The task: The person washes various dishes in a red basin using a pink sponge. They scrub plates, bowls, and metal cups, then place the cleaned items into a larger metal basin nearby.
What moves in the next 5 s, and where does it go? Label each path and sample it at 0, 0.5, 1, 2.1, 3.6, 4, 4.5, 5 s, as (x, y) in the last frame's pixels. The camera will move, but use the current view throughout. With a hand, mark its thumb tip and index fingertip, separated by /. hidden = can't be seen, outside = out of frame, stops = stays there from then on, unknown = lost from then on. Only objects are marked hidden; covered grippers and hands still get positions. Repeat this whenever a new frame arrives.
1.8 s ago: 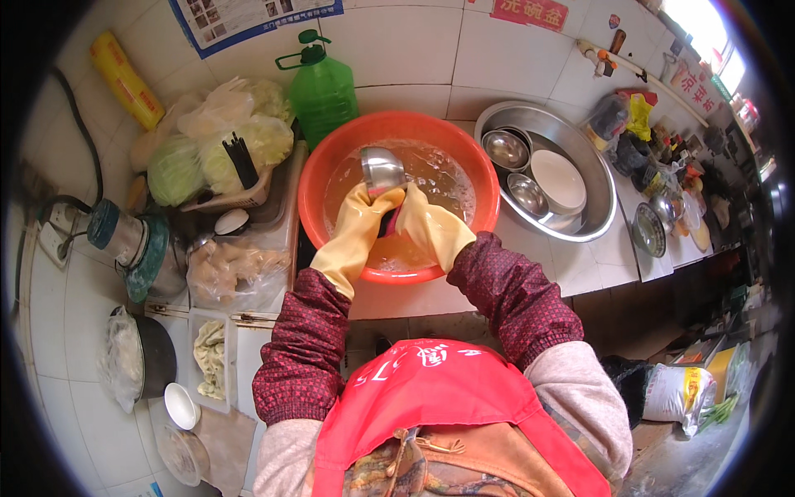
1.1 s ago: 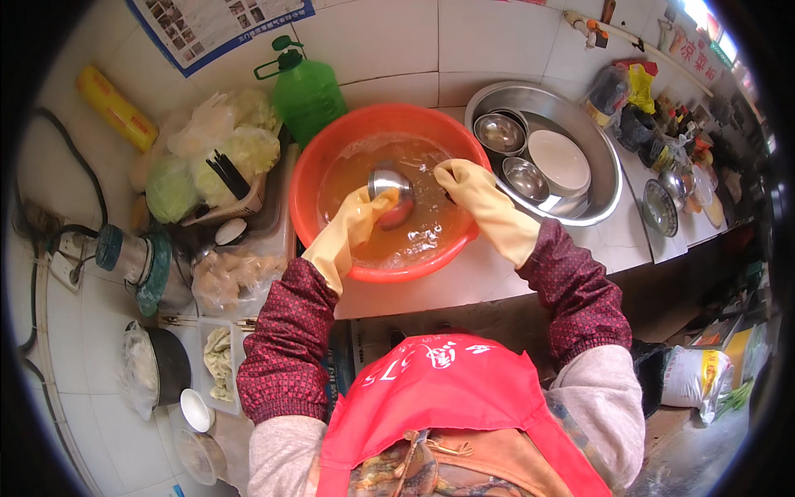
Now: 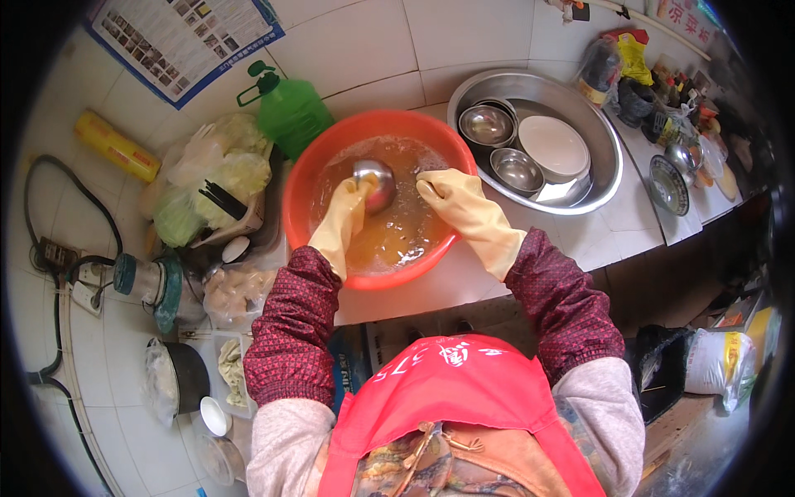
small steel bowl: (373, 185) (420, 122) (514, 160) stops
pink and black sponge: hidden hidden hidden (373, 261) (428, 192) (408, 166) (396, 172) (367, 205)
large white plate: hidden hidden hidden hidden (384, 224) (386, 214) (371, 205) (358, 208)
left hand: (371, 177)/(379, 182) (412, 126)/(412, 121) (502, 124)/(500, 129) (326, 184)/(352, 177) (378, 211)/(380, 203) (367, 205)/(372, 193) (353, 210)/(351, 187) (348, 191)/(350, 213)
right hand: (420, 187)/(420, 183) (423, 207)/(422, 201) (443, 199)/(430, 179) (350, 242)/(356, 257) (431, 208)/(428, 203) (404, 174)/(405, 170) (392, 199)/(390, 186) (370, 236)/(363, 228)

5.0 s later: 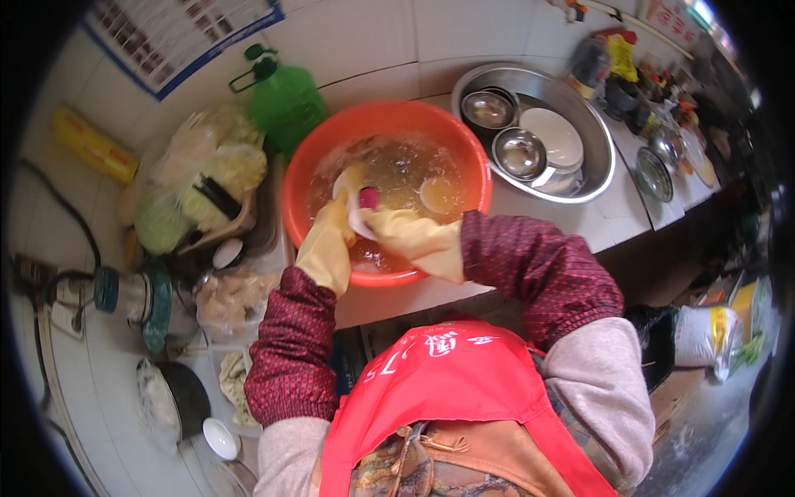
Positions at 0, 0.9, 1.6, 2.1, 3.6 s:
pink and black sponge: (368, 199) (374, 185) (410, 167) (426, 195) (415, 228)
large white plate: (354, 203) (383, 211) (386, 198) (392, 205) (348, 162)
left hand: (344, 185)/(345, 208) (360, 180)/(361, 180) (369, 186)/(370, 174) (371, 184)/(367, 179) (310, 177)/(307, 179)
right hand: (373, 231)/(364, 223) (370, 183)/(354, 174) (392, 163)/(383, 157) (410, 186)/(403, 191) (401, 231)/(388, 213)

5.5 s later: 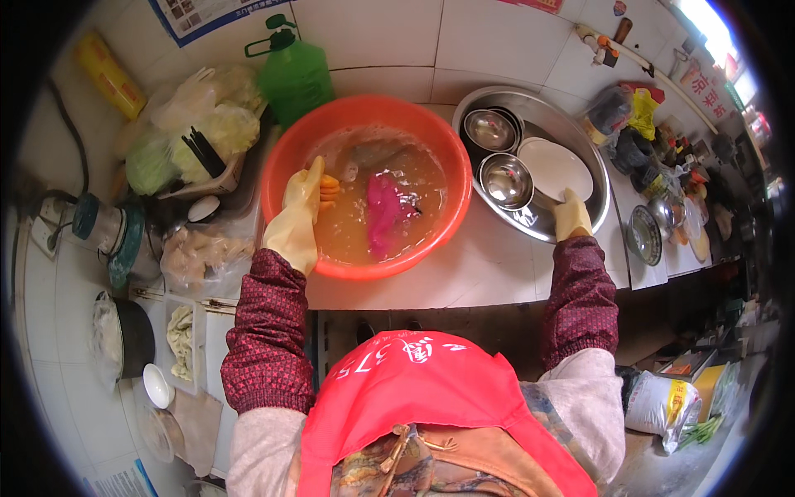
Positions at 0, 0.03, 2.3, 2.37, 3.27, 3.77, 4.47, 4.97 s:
pink and black sponge: (386, 210) (386, 210) (405, 208) (404, 208) (407, 198) (401, 196) (378, 188) (401, 174)
small white dish: hidden hidden (366, 245) (368, 244) (398, 218) (346, 202) (374, 158) (384, 164)
small white dish: hidden hidden (365, 250) (368, 249) (397, 222) (346, 206) (373, 161) (386, 167)
left hand: (318, 154)/(332, 181) (318, 155)/(330, 180) (374, 253)/(378, 235) (379, 253)/(384, 241) (397, 208)/(404, 183) (339, 190)/(344, 167) (356, 150)/(341, 124) (387, 177)/(394, 179)
right hand: (558, 194)/(566, 187) (556, 199)/(564, 189) (425, 202)/(423, 200) (425, 201)/(423, 199) (427, 202)/(423, 199) (404, 178)/(391, 169) (364, 197)/(347, 174) (392, 177)/(390, 178)

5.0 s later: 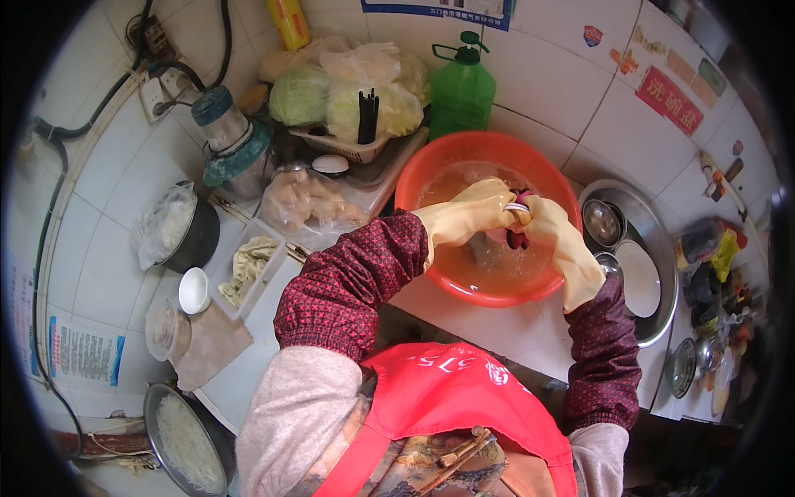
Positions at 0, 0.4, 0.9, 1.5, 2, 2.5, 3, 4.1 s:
pink and black sponge: (518, 224) (499, 230) (497, 231) (491, 235) (516, 207) (531, 186) (501, 219) (495, 223)
small white dish: (515, 209) (511, 197) (500, 206) (494, 206) (509, 181) (485, 177) (506, 194) (513, 195)
small white dish: (515, 212) (509, 198) (469, 202) (468, 210) (472, 194) (476, 193) (504, 194) (513, 192)
left hand: (517, 222)/(521, 226) (498, 187)/(499, 190) (475, 189)/(468, 185) (447, 233)/(474, 207) (474, 181)/(482, 184) (476, 173)/(485, 179) (503, 193)/(509, 196) (505, 174)/(503, 186)
right hand: (515, 224)/(512, 223) (485, 234)/(477, 211) (496, 211)/(493, 211) (497, 228)/(491, 225) (512, 196)/(504, 200) (526, 168)/(525, 181) (496, 205)/(494, 196) (489, 216)/(476, 224)

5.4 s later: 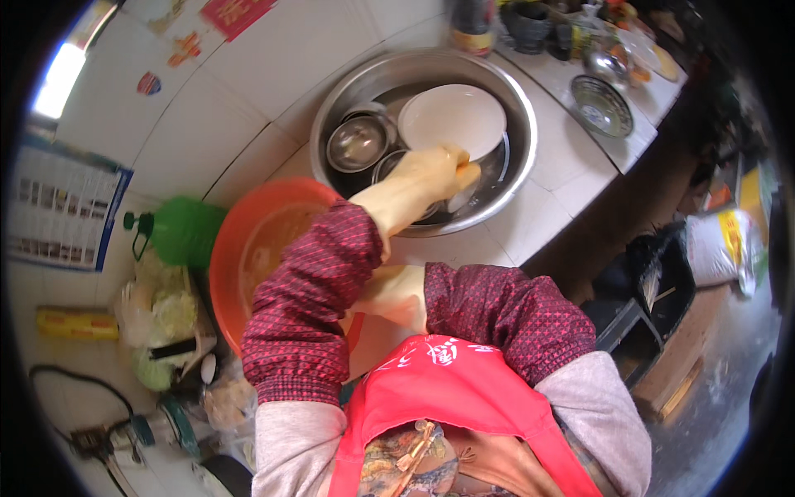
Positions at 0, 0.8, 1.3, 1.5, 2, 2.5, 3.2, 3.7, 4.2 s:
pink and black sponge: hidden (329, 283) (328, 281) (329, 281) (328, 278) (301, 267) (297, 277) (295, 286) (325, 290)
small white dish: (462, 190) (446, 192) stops
small white dish: hidden hidden hidden hidden (330, 312) (306, 297) (285, 273) (282, 258) (278, 212)
left hand: (468, 171)/(454, 165) (302, 292)/(296, 273) (331, 307)/(331, 286) (341, 315)/(342, 295) (330, 319)/(333, 312) (301, 291)/(298, 291) (274, 269)/(281, 262) (264, 267)/(278, 267) (271, 212)/(265, 202)
right hand: (353, 296)/(350, 292) (342, 291)/(340, 281) (335, 283)/(338, 274) (334, 281)/(339, 272) (335, 278)/(339, 269) (303, 276)/(294, 262) (286, 281)/(287, 281) (285, 289)/(272, 284) (337, 294)/(330, 284)

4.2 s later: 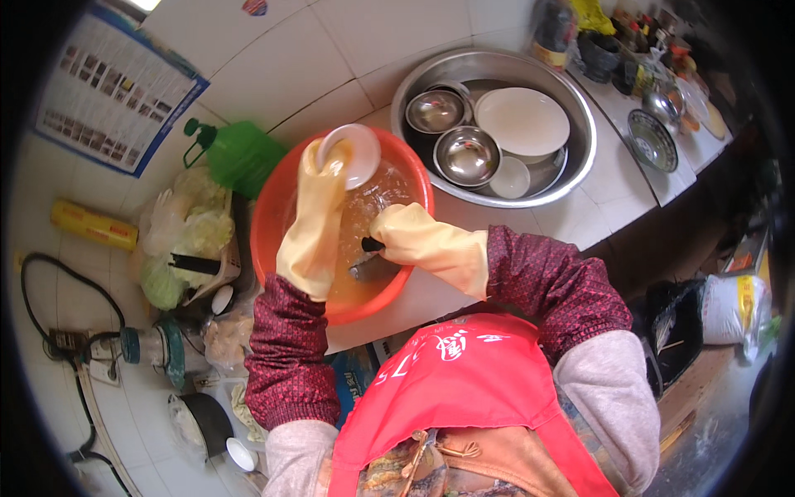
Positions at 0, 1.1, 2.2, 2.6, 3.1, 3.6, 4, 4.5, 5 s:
pink and black sponge: (371, 244) (374, 251) (381, 241) (380, 238) (380, 224) (350, 191) (351, 203) (350, 207) (341, 199)
small white dish: (349, 155) (474, 174) stops
small white dish: hidden hidden hidden hidden (367, 243) (326, 205) (351, 220) (330, 196) (331, 222)
grey scouring cloth: (368, 266) (368, 266) (370, 281) (368, 284) (345, 252) (304, 227) (344, 260) stops
left hand: (345, 151)/(340, 143) (367, 158)/(359, 153) (389, 278)/(397, 269) (376, 292)/(387, 283) (356, 249)/(362, 244) (324, 211)/(330, 197) (336, 233)/(316, 207) (313, 193)/(310, 188) (323, 210)/(326, 197)
right hand: (382, 249)/(378, 239) (392, 255)/(387, 251) (386, 246)/(391, 244) (384, 245)/(388, 241) (380, 227)/(371, 220) (336, 206)/(330, 205) (357, 209)/(347, 208) (337, 209)/(337, 214) (334, 213)/(327, 211)

